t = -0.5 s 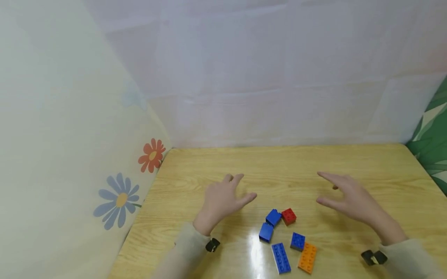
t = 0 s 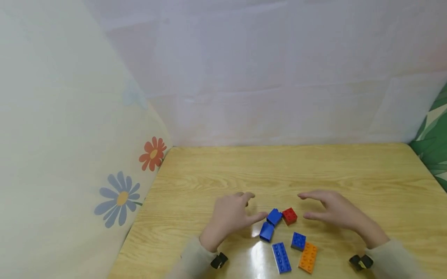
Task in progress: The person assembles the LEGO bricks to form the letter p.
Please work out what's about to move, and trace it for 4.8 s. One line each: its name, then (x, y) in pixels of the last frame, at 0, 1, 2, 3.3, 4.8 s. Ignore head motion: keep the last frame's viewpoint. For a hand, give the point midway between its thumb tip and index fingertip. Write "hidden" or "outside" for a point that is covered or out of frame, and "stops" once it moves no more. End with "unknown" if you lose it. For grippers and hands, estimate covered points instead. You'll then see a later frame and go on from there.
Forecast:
small square blue brick: (267, 232) (269, 229) (257, 207) (275, 184) (281, 188)
small square red brick: (289, 216) (290, 215) (296, 200) (296, 180) (282, 179)
left hand: (245, 205) (253, 230) (244, 206) (261, 184) (265, 184)
right hand: (285, 203) (275, 213) (282, 198) (282, 176) (266, 176)

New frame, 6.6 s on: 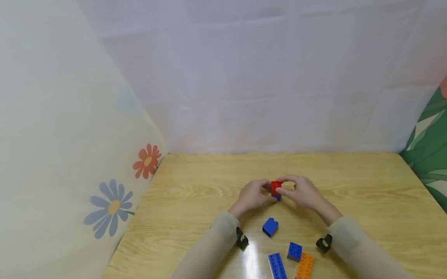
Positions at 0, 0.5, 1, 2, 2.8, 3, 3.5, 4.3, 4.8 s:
long orange brick: (305, 267) (305, 267) (305, 267) (305, 267) (305, 267) (305, 267) (304, 267) (301, 256) (297, 246)
right hand: (261, 185) (264, 184) (273, 194) (288, 234) (291, 256) (291, 259) (290, 258) (289, 249) (285, 238)

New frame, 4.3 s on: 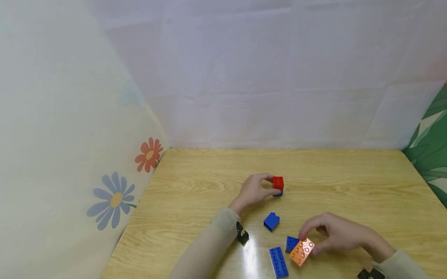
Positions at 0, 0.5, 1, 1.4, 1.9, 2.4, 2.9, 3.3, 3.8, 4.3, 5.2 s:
long orange brick: (302, 251) (298, 241) (292, 217) (290, 197) (289, 183) (287, 178) stops
right hand: (290, 243) (286, 233) (280, 213) (279, 196) (278, 183) (276, 178) (273, 177) (272, 178) (272, 178) (273, 179) (278, 181)

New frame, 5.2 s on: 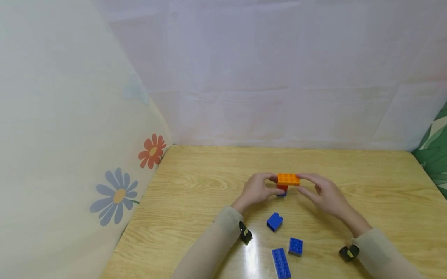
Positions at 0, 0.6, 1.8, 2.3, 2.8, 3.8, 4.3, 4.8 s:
small square blue brick: (295, 246) (295, 246) (294, 236) (292, 212) (292, 192) (285, 172) stops
right hand: (281, 181) (285, 205) (278, 234) (279, 209) (279, 191) (272, 169) stops

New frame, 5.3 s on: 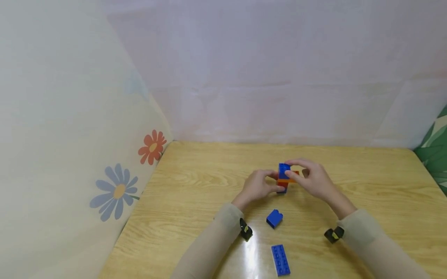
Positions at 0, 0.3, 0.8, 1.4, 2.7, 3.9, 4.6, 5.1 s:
small square blue brick: (275, 219) (275, 219) (275, 219) (275, 219) (273, 219) (278, 211) (296, 189) (303, 173)
right hand: (270, 167) (270, 167) (273, 170) (278, 183) (258, 217) (263, 209) (282, 187) (289, 172)

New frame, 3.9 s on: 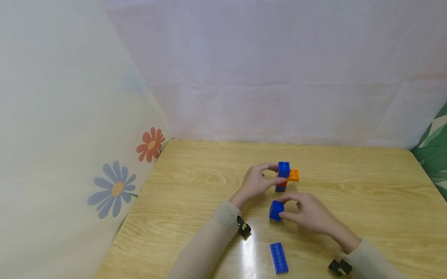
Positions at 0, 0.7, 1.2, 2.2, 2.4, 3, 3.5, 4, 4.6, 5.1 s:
small square blue brick: (277, 210) (295, 188) (302, 172) stops
right hand: (262, 207) (281, 186) (288, 171) (285, 168) (285, 168) (285, 169) (283, 177) (267, 215) (262, 246) (261, 253)

